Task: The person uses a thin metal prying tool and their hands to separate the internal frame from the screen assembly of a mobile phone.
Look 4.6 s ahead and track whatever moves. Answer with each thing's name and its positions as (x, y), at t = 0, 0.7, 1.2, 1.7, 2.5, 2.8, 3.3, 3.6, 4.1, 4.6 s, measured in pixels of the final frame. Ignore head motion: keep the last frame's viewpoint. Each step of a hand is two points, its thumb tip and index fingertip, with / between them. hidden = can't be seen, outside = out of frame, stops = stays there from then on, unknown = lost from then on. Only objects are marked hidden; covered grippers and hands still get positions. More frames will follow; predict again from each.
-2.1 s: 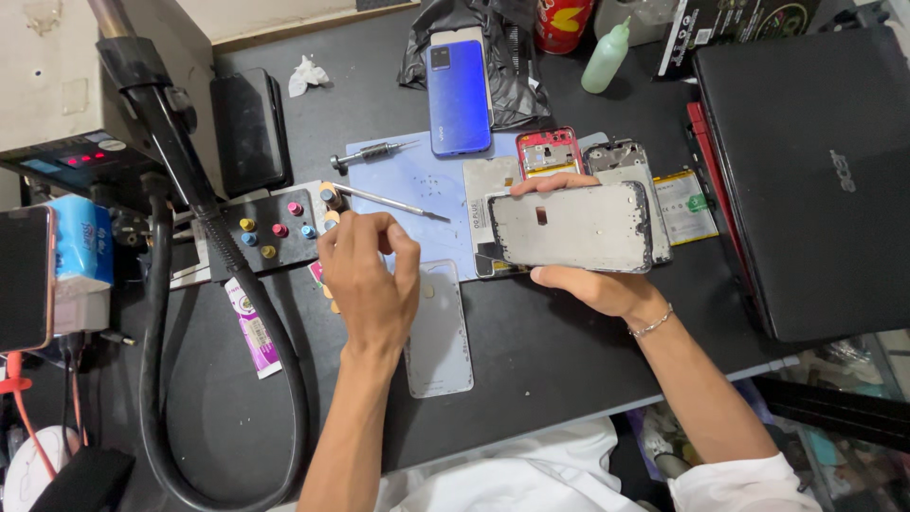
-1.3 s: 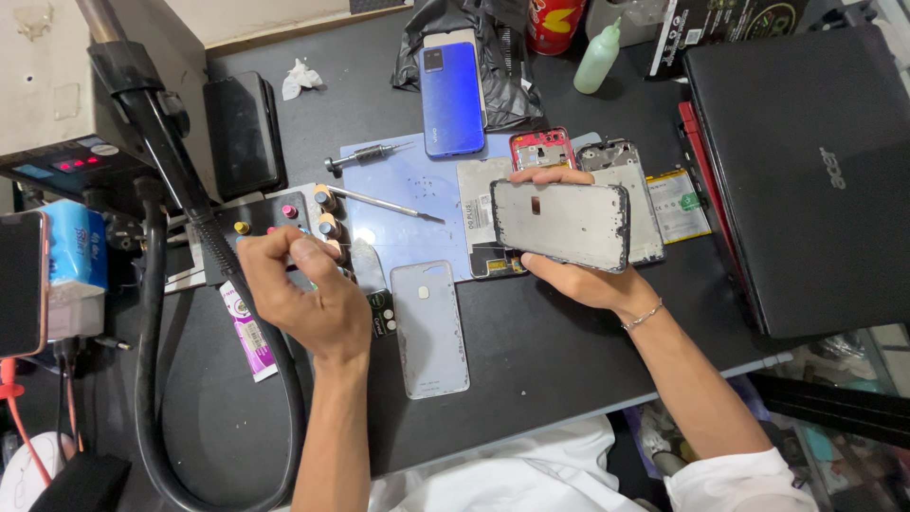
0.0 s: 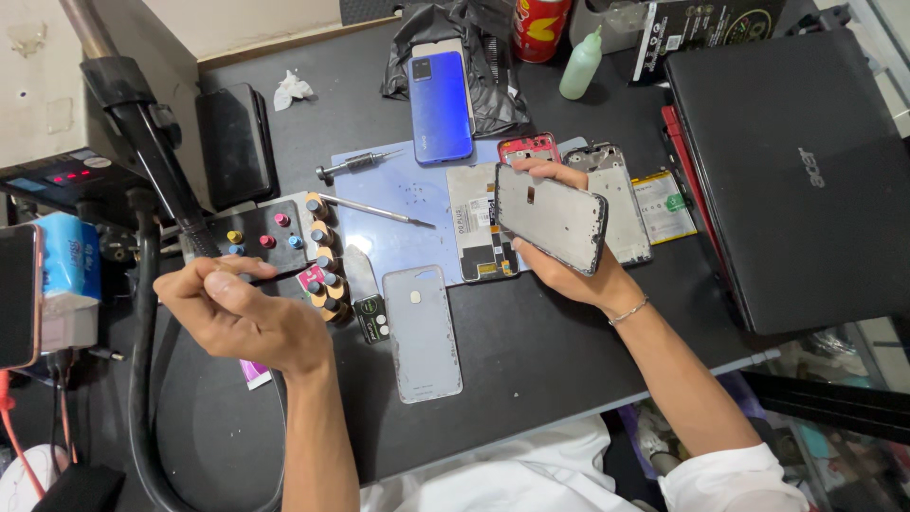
gray phone frame with black edges: (550, 218) (549, 217) (548, 216) (545, 216) (530, 239) (529, 243) (516, 263) stops
left hand: (210, 273)/(234, 279) (205, 269)/(238, 273) (308, 223)/(307, 233) (341, 222)/(334, 234) (457, 256)/(452, 256) (456, 262)/(453, 258) (457, 262)/(453, 255) (457, 262)/(453, 254) (456, 262)/(453, 255) (454, 259)/(452, 248)
right hand: (519, 239)/(536, 174) (522, 240)/(532, 177) (519, 241)/(531, 176) (508, 248)/(511, 184) (493, 286)/(486, 208) (491, 293)/(486, 206) (484, 300)/(486, 220) stops

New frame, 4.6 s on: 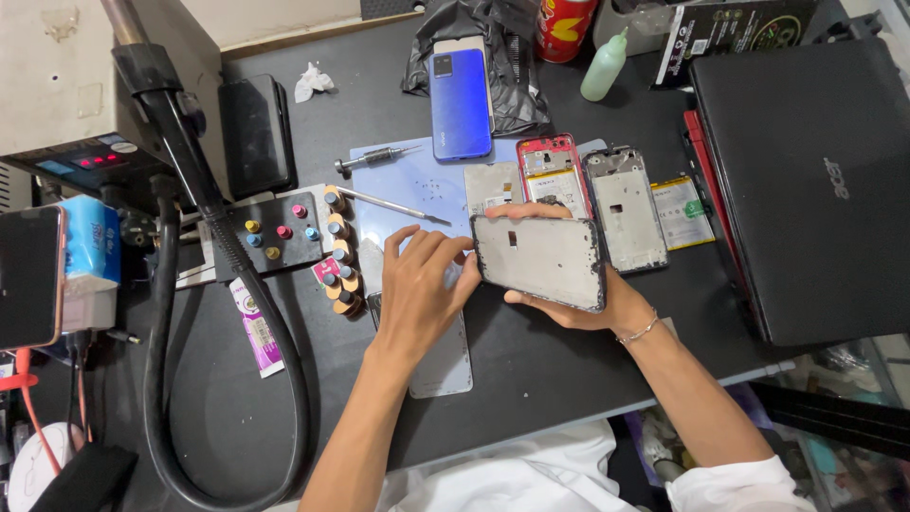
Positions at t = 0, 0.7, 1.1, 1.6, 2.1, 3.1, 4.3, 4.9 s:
gray phone frame with black edges: (537, 260) (540, 260) (544, 257) (531, 266) (544, 259) (547, 264) (532, 289) (547, 263)
right hand: (504, 299)/(511, 218) (504, 300)/(510, 216) (507, 296)/(513, 214) (496, 302)/(506, 224) (502, 298)/(507, 221) (504, 306)/(518, 222) (499, 313)/(508, 238) (500, 302)/(516, 214)

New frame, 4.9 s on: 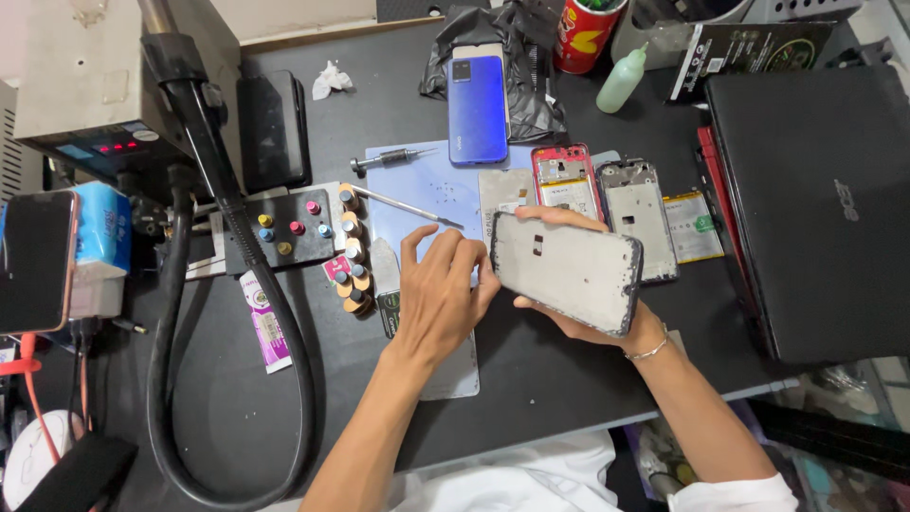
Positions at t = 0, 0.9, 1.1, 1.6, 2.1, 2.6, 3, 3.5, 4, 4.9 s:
gray phone frame with black edges: (564, 270) (578, 239) (581, 236) (579, 236) (565, 259) (566, 254) (569, 252) (558, 265) stops
left hand: (485, 261)/(480, 257) (391, 231)/(387, 235) (393, 233)/(396, 249) (472, 263)/(473, 253) (490, 266)/(488, 260) (486, 264)/(483, 259) stops
right hand: (515, 307)/(538, 221) (541, 309)/(544, 214) (547, 301)/(561, 184) (542, 301)/(554, 190) (528, 316)/(526, 226) (528, 315)/(534, 216) (531, 316)/(534, 214) (522, 316)/(523, 230) stops

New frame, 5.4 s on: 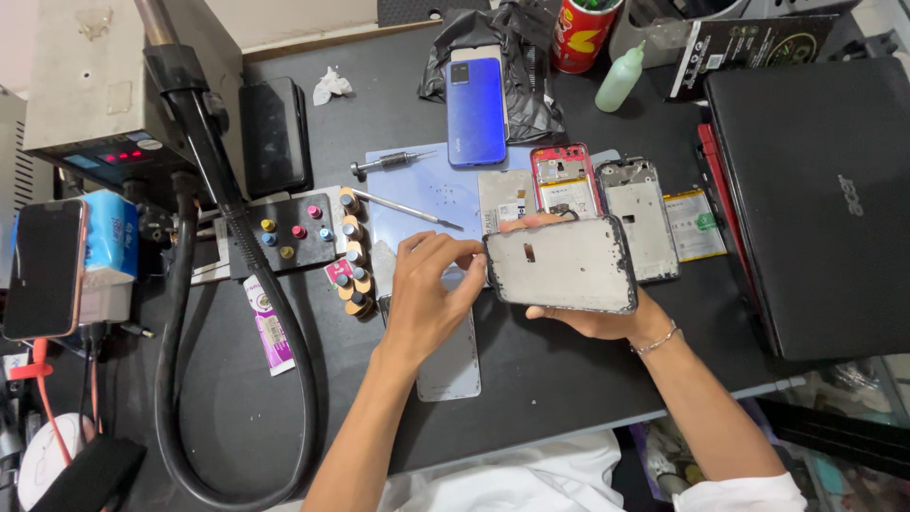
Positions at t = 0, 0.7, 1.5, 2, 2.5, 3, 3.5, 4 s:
gray phone frame with black edges: (560, 265) (552, 281) (554, 289) (553, 286) (555, 276) (554, 281) (550, 287) (556, 275)
right hand: (525, 317)/(524, 227) (520, 325)/(518, 234) (518, 333)/(505, 258) (524, 331)/(515, 241) (522, 328)/(511, 249) (522, 332)/(510, 244) (520, 335)/(504, 250) (523, 331)/(512, 240)

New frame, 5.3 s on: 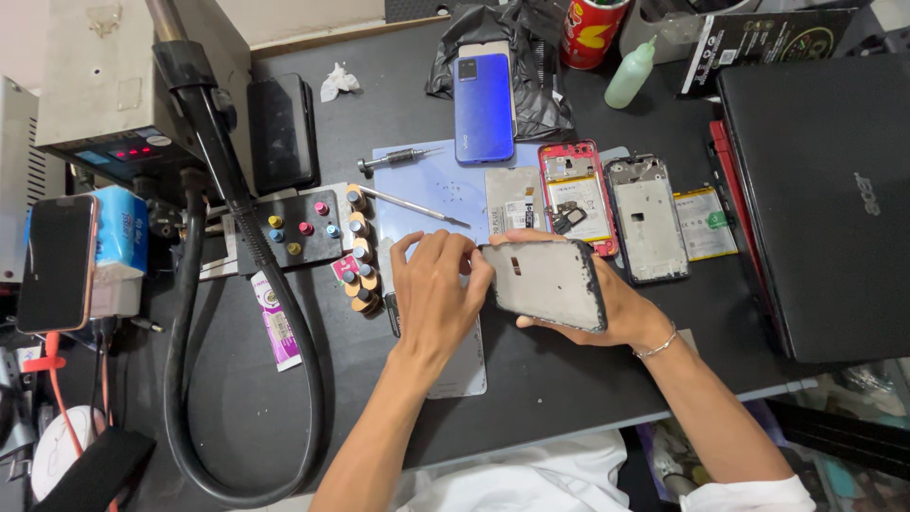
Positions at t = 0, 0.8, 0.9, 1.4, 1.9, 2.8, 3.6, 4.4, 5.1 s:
gray phone frame with black edges: (542, 283) (572, 250) (573, 249) (583, 233) (575, 237) (546, 289) (566, 266) (559, 273) (572, 257)
left hand: (477, 256)/(471, 258) (481, 260)/(475, 258) (475, 254)/(469, 254) (442, 241)/(428, 265) (472, 258)/(475, 253) (479, 262)/(477, 255) (488, 270)/(483, 264) (480, 265)/(481, 257) (484, 272)/(477, 268)
right hand: (517, 327)/(504, 262) (534, 319)/(530, 233) (537, 320)/(536, 224) (553, 306)/(557, 186) (547, 307)/(542, 207) (531, 333)/(511, 237) (536, 339)/(519, 238) (536, 337)/(521, 231) (546, 338)/(529, 220)

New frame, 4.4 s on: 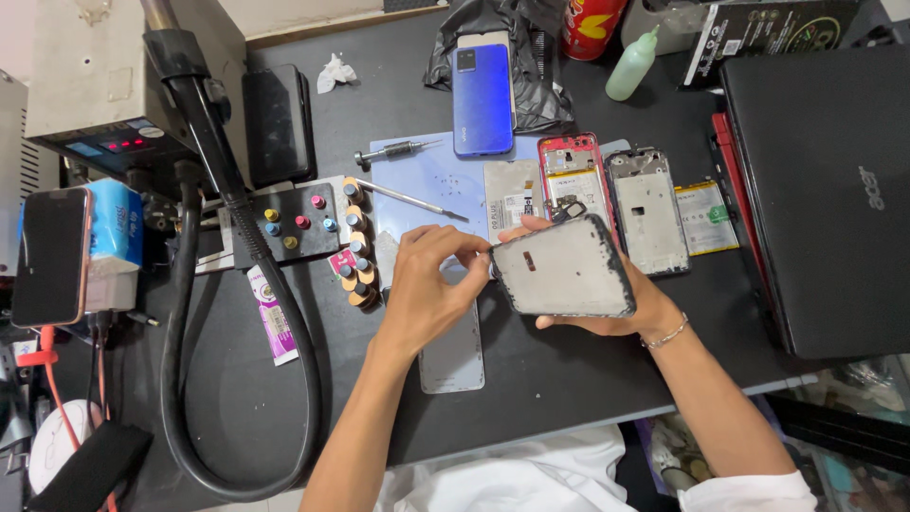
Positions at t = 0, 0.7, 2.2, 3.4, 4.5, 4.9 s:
gray phone frame with black edges: (562, 269) (576, 253) (567, 259) (583, 241) (564, 253) (587, 229)
left hand: (483, 261)/(483, 253) (486, 268)/(479, 263) (487, 263)/(484, 258) (486, 261)/(485, 254) (484, 254)/(477, 250) (451, 240)/(447, 249)
right hand: (538, 333)/(523, 227) (548, 335)/(532, 216) (562, 306)/(524, 214) (554, 323)/(550, 205) (525, 316)/(518, 254) (551, 300)/(557, 209)

